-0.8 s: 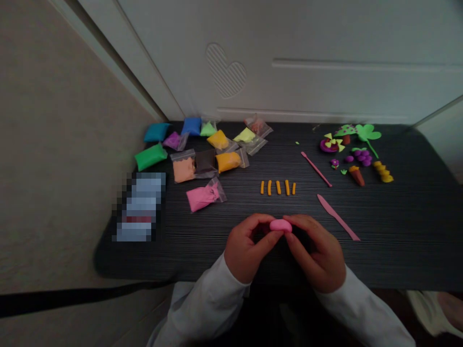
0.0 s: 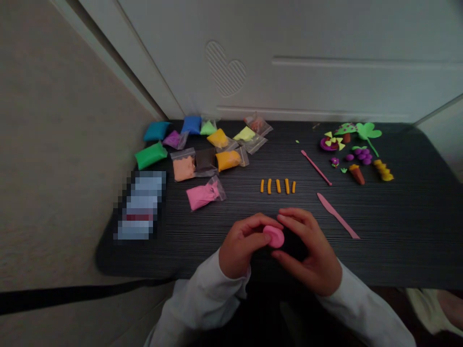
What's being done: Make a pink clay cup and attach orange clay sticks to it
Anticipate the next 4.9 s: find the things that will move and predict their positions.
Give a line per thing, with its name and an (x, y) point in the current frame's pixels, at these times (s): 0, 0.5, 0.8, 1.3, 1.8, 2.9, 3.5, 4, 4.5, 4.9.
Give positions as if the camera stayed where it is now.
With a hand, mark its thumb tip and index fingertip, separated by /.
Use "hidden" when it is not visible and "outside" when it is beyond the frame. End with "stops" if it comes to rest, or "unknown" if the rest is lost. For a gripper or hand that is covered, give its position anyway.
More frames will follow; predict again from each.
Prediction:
piece of pink clay: (273, 236) (277, 237) (279, 241) (280, 242) (280, 224) (290, 230) (290, 233) (289, 235) (290, 233) (287, 231)
left hand: (275, 237)/(280, 230) (285, 245)/(281, 219) (288, 250)/(280, 220) (292, 252)/(287, 222) (282, 234)/(278, 216) (288, 247)/(285, 226) (285, 243)/(286, 235) (287, 241)/(287, 234) (287, 242)/(286, 228) (286, 239)/(287, 227)
right hand: (279, 253)/(278, 220) (277, 245)/(270, 225) (277, 245)/(268, 231) (277, 246)/(266, 232) (287, 234)/(282, 221) (293, 238)/(286, 227) (289, 243)/(286, 228) (291, 237)/(286, 232) (293, 237)/(288, 232) (290, 236)/(283, 230)

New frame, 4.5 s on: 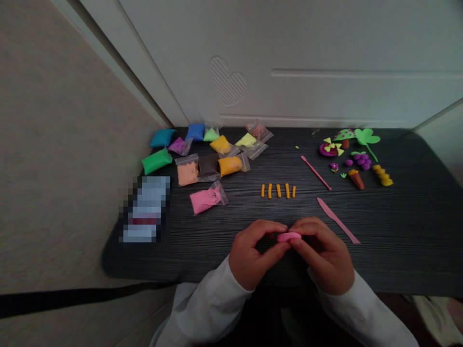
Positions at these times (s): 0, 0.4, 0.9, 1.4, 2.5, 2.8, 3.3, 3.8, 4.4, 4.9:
piece of pink clay: (289, 237) (287, 235) (284, 235) (287, 230) (287, 232) (277, 226) (280, 232) (279, 234) stops
left hand: (287, 246)/(286, 232) (286, 243)/(287, 231) (288, 242)/(295, 233) (279, 235)/(282, 228) (274, 247)/(290, 242) (270, 241)/(279, 233) (271, 246)/(281, 233) (271, 252)/(280, 237) (271, 243)/(274, 218) (270, 240)/(278, 230)
right hand: (292, 241)/(288, 236) (290, 240)/(283, 234) (289, 242)/(283, 233) (290, 239)/(288, 229) (290, 234)/(285, 216) (292, 242)/(285, 226) (288, 247)/(282, 238) (287, 251)/(281, 238) (283, 243)/(281, 235) (282, 243)/(277, 231)

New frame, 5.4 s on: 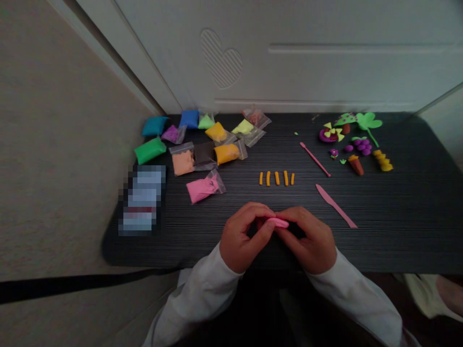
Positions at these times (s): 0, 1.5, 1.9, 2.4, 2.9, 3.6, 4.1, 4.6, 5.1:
left hand: (271, 226)/(280, 220) (274, 232)/(272, 211) (269, 224)/(275, 213) (272, 226)/(277, 217) (271, 227)/(274, 218) (269, 225)/(273, 215) (268, 225)/(272, 215) (270, 230)/(276, 217) (275, 239)/(269, 206)
right hand: (276, 228)/(273, 219) (283, 226)/(274, 216) (278, 229)/(275, 213) (281, 227)/(276, 219) (283, 227)/(278, 218) (283, 227)/(281, 212) (281, 226)/(279, 215) (281, 227)/(277, 217) (281, 231)/(277, 223)

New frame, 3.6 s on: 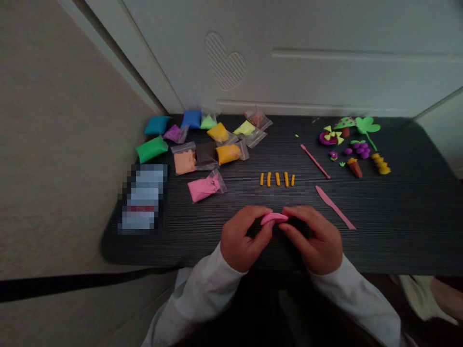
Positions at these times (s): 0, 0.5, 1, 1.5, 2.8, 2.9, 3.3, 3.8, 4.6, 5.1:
piece of pink clay: (274, 218) (274, 218) (277, 221) (280, 231) (281, 231) (281, 231) (279, 230) (284, 228) (278, 222) (277, 220)
left hand: (270, 225)/(274, 215) (269, 225)/(273, 215) (271, 230)/(277, 217) (276, 238)/(270, 206) (274, 236)/(278, 228) (273, 235)/(277, 227) (274, 233)/(277, 226) (276, 243)/(281, 223) (270, 229)/(276, 220) (268, 227)/(273, 218)
right hand: (283, 227)/(282, 212) (282, 226)/(280, 215) (281, 227)/(278, 217) (282, 231)/(278, 223) (288, 235)/(283, 228) (285, 236)/(283, 226) (283, 235)/(281, 227) (284, 234)/(281, 224) (284, 232)/(283, 219) (286, 228)/(286, 222)

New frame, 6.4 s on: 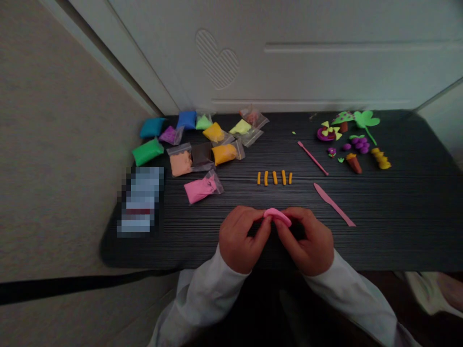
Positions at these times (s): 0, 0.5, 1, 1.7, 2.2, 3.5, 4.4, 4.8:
piece of pink clay: (277, 215) (275, 218) (274, 219) (279, 224) (273, 222) (280, 213) (273, 210) (276, 210)
left hand: (268, 222)/(269, 218) (266, 224)/(273, 211) (268, 225)/(273, 216) (273, 231)/(275, 218) (266, 229)/(267, 215) (269, 224)/(274, 210) (265, 218)/(265, 209) (265, 220)/(270, 214)
right hand: (279, 224)/(279, 216) (280, 226)/(276, 218) (281, 227)/(275, 216) (285, 232)/(280, 223) (280, 229)/(277, 220) (280, 220)/(275, 212) (277, 218)/(270, 210) (279, 220)/(272, 209)

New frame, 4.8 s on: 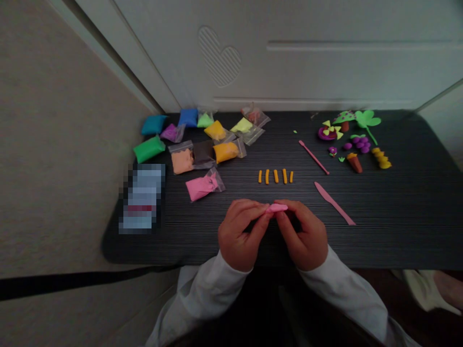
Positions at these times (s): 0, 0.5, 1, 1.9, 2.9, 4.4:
piece of pink clay: (277, 207) (278, 210) (278, 211) (271, 207) (274, 211) (270, 215)
left hand: (266, 218)/(271, 211) (270, 217)/(275, 211) (269, 216)/(271, 211) (270, 210)/(268, 201) (263, 216)/(268, 208) (268, 219)/(271, 214)

